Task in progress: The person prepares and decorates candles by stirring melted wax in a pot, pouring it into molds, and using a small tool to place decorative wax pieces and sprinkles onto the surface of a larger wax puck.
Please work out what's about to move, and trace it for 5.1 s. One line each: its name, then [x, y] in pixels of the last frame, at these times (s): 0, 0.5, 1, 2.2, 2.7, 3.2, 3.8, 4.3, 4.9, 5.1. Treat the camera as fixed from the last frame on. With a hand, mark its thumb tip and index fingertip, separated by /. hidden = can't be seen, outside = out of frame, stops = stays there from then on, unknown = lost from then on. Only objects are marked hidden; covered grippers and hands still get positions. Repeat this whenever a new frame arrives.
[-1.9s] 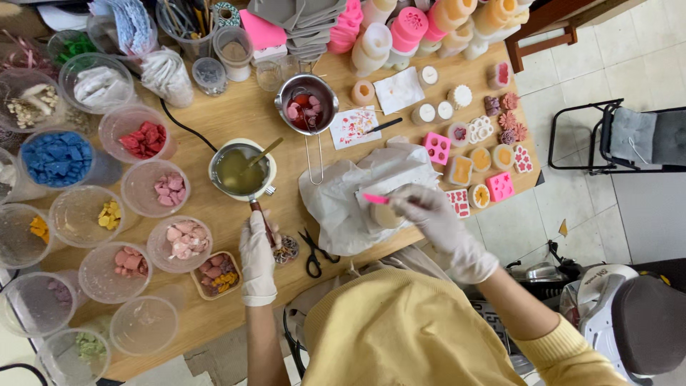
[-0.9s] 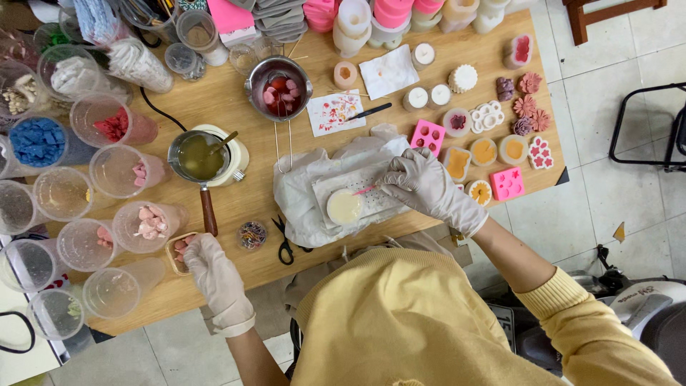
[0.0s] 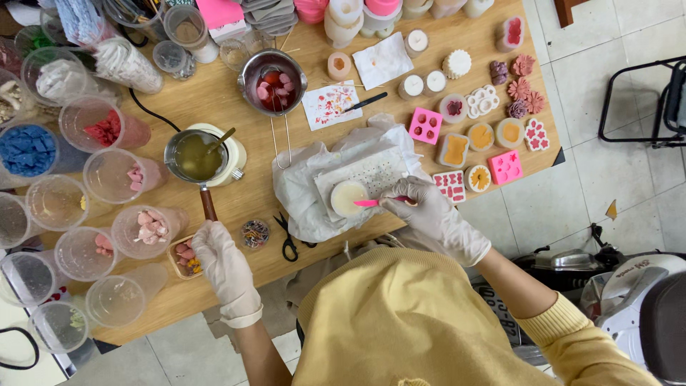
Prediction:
pink plastic spatula tool: [374, 202] [307, 186] [207, 176] [347, 179] [366, 174] [370, 189] [374, 192] [373, 193] [368, 202] [368, 204]
left hand: [216, 228]/[213, 224] [202, 219]/[176, 218] [224, 207]/[208, 194] [229, 206]/[214, 202] [233, 233]/[196, 229] [289, 224]/[263, 214] stops
right hand: [388, 206]/[386, 199] [324, 187]/[322, 189] [225, 192]/[213, 176] [366, 183]/[358, 174] [379, 176]/[384, 166] [380, 195]/[385, 193] [384, 197]/[388, 195] [383, 200]/[388, 197] [378, 207]/[382, 205] [379, 207]/[380, 208]

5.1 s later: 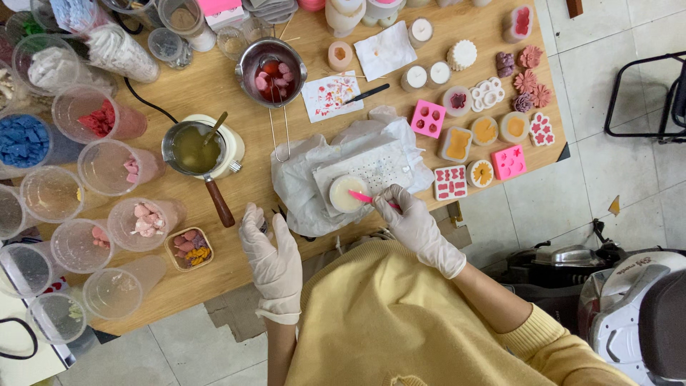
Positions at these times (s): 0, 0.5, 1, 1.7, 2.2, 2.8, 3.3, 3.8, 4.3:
pink plastic spatula tool: [366, 198] [359, 201] [199, 154] [208, 168] [215, 142] [236, 158] [244, 201] [348, 175] [337, 166]
left hand: [281, 219]/[256, 206] [237, 220]/[213, 210] [226, 187]/[241, 189] [220, 187]/[235, 184] [222, 188]/[235, 186] [220, 189]/[232, 187] [212, 194]/[226, 193] [215, 226]/[199, 229] [247, 275]/[223, 282]
right hand: [376, 201]/[378, 202] [375, 204]/[374, 206] [211, 162]/[214, 154] [234, 182]/[222, 168] [222, 141]/[234, 147] [245, 157]/[256, 166] [256, 209]/[263, 209] [366, 179]/[360, 170] [354, 164]/[340, 164]

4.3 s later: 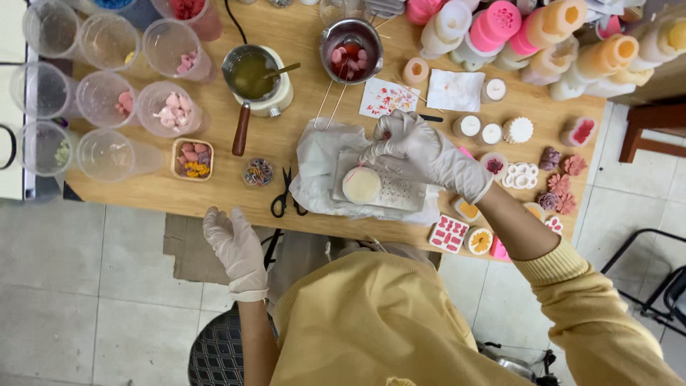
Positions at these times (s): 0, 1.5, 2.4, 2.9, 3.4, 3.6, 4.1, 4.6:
pink plastic spatula tool: [364, 160] [399, 191] [396, 188] [397, 186] [399, 188] [400, 187] [408, 191] [408, 191]
round mold of cream-white wax: [361, 186] [361, 186] [350, 194] [347, 192] [345, 192] [344, 192] [352, 183] [414, 165]
left hand: [237, 212]/[214, 207] [302, 222]/[284, 205] [356, 217]/[361, 176] [350, 213]/[359, 179] [347, 212]/[355, 179] [346, 211]/[352, 180] [353, 203]/[360, 168] [408, 186]/[422, 151]
right hand: [381, 167]/[368, 159] [404, 202]/[409, 191] [395, 203]/[411, 194] [406, 204]/[418, 187] [417, 203]/[428, 187] [419, 204]/[432, 188] [432, 206]/[444, 192] [470, 233]/[484, 221]

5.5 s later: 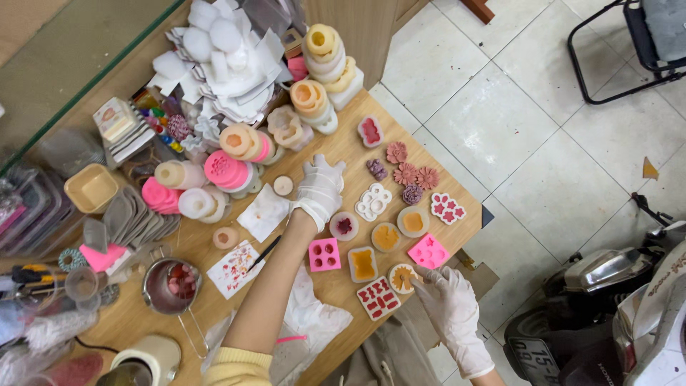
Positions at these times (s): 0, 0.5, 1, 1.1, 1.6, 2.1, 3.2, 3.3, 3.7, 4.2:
small steel pot with wooden handle: [124, 376] [124, 376] [124, 376] [124, 376] [124, 376] [124, 376] [112, 373] stops
metal stirring spoon: [135, 371] [135, 371] [135, 371] [135, 371] [135, 371] [135, 371] [106, 370] [100, 375] [99, 376] [111, 385]
left hand: [334, 200]/[342, 168] [350, 171]/[359, 144] [352, 164]/[363, 140] [353, 164]/[365, 139] [274, 251]/[252, 220] outside [190, 358]/[201, 365] stops
right hand: [415, 286]/[421, 270] [414, 287]/[419, 270] [411, 282]/[417, 266] [412, 283]/[417, 266] [392, 272]/[390, 252] [229, 343]/[208, 323] [91, 382]/[92, 373] outside/[84, 377] outside/[82, 377] outside/[95, 385]

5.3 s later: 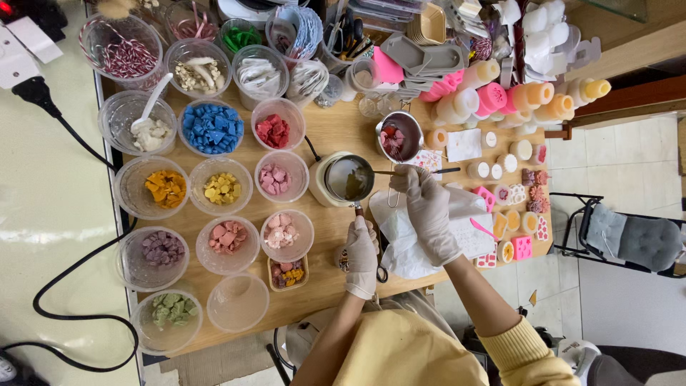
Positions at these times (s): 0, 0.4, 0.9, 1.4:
metal stirring spoon: [378, 173] [364, 183] [367, 174] [367, 180]
left hand: [359, 217]/[369, 229] [358, 218]/[368, 229] [353, 219]/[361, 232] [342, 215]/[349, 228]
right hand: [412, 172]/[402, 171] [390, 181]/[381, 178] [382, 175]/[376, 169] [387, 174]/[381, 175]

